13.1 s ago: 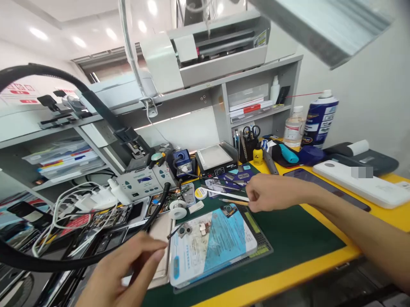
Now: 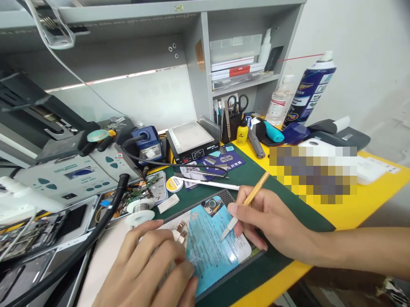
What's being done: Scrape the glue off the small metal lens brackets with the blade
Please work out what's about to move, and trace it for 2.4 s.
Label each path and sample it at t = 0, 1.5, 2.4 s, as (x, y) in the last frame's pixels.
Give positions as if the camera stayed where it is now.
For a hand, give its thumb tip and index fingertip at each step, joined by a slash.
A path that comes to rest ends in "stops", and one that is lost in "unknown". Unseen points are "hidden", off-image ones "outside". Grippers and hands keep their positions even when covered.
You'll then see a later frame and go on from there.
gold-handled craft knife: (247, 203) (263, 186) (258, 187)
left hand: (184, 262)/(191, 276) (218, 244)/(214, 265) (219, 252)/(215, 269)
right hand: (223, 213)/(242, 217) (236, 190)/(251, 204) (235, 187)/(250, 202)

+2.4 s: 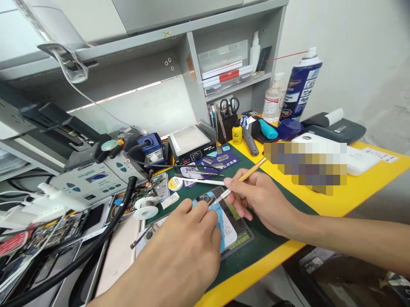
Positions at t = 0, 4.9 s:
gold-handled craft knife: (240, 181) (220, 193)
left hand: (209, 238)/(205, 252) (175, 272)/(164, 251)
right hand: (219, 182)/(234, 195) (196, 214)/(206, 213)

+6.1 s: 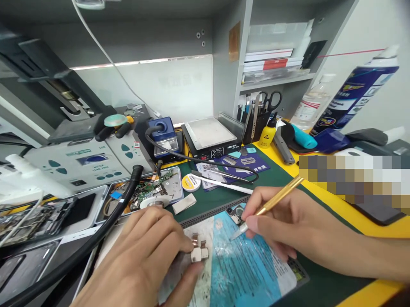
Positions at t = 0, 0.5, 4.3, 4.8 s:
gold-handled craft knife: (268, 206) (266, 216) (302, 258) (285, 264)
left hand: (185, 255)/(188, 251) (185, 246)/(192, 257) unknown
right hand: (241, 220)/(250, 225) (236, 239)/(244, 235) (259, 238)/(248, 236) (255, 244)/(242, 244)

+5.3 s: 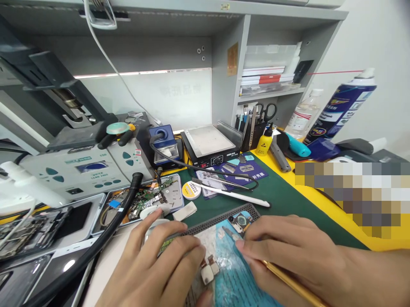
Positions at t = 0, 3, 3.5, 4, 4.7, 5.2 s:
gold-handled craft knife: (281, 275) (322, 267) (294, 241) (297, 243) (314, 251) (320, 252)
right hand: (256, 254)/(244, 260) (268, 272)/(251, 271) (255, 244)/(245, 242) (256, 246)/(244, 246) (271, 249)/(258, 253) (273, 251)/(258, 252)

